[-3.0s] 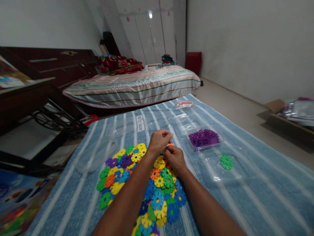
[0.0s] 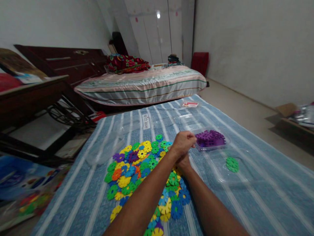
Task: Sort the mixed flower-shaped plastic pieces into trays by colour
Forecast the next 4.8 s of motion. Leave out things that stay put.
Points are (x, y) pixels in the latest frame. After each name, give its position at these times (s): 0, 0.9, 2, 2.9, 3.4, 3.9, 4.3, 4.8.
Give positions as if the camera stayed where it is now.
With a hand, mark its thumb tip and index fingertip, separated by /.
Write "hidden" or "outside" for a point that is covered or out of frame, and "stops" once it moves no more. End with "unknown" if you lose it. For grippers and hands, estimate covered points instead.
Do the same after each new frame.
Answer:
dark purple flower pieces: (132, 157) (132, 157) (133, 157) (145, 146) hidden hidden hidden hidden
left hand: (195, 140)/(197, 141) (165, 148)/(168, 149) (134, 161)/(133, 155) (153, 149)/(145, 141) (204, 142)/(202, 134) (178, 159)/(181, 157) (118, 176)/(118, 173) (122, 176)/(121, 174)

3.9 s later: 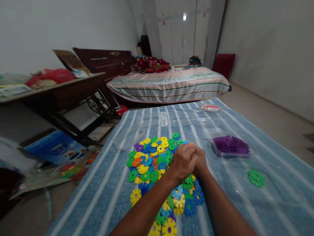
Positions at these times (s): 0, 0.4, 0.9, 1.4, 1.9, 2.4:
purple flower piece: (139, 147) (139, 147) (139, 147) (140, 150) (139, 153) (133, 153)
left hand: (195, 157)/(197, 156) (137, 161)/(137, 158) (140, 162)/(139, 161) (142, 151)/(140, 149) (143, 156)/(141, 148) (141, 155)/(138, 150)

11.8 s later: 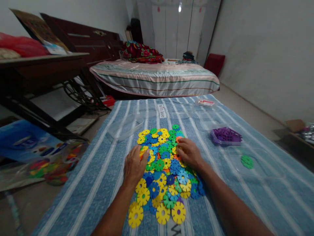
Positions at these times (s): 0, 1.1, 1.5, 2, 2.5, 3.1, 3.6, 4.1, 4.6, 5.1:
purple flower piece: hidden hidden (189, 142) (217, 131) (217, 134) hidden hidden hidden hidden hidden
orange flower piece: hidden hidden (192, 152) (192, 152) (192, 152) (193, 151) (197, 151) (200, 151) stops
right hand: (178, 149)/(176, 150) (184, 147)/(184, 144) (191, 140)/(189, 143) (222, 128)/(219, 129) (222, 132)/(219, 132) (199, 154)/(197, 154) (182, 174)/(180, 162) (183, 163)/(180, 158) (178, 174)/(177, 166) (179, 193)/(176, 189)

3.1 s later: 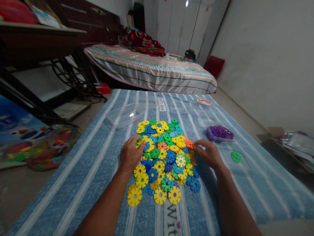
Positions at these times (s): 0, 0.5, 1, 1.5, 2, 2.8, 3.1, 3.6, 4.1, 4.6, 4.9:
purple flower piece: (176, 186) (176, 186) (176, 186) (176, 186) hidden hidden (176, 180) (177, 177) (177, 174) (176, 171) (176, 170)
orange flower piece: (189, 144) (193, 144) (196, 144) stops
yellow flower piece: (174, 195) (174, 195) (174, 195) (174, 195) (174, 195) (177, 192) (177, 188) (177, 182) stops
right hand: (195, 146)/(193, 147) (178, 163)/(177, 152) (180, 153)/(178, 149) (175, 163)/(174, 156) (175, 180)/(172, 176) (176, 192)/(176, 185) (183, 181)/(179, 180) (180, 175)/(179, 179) (181, 174)/(178, 178) (181, 170)/(178, 173) (182, 171)/(179, 174)

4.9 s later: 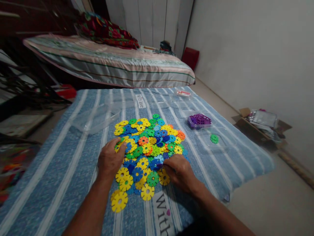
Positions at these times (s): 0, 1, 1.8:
purple flower piece: (161, 165) (199, 120) hidden
right hand: (166, 165)/(164, 169) (200, 115)/(200, 116) (149, 169)/(147, 161)

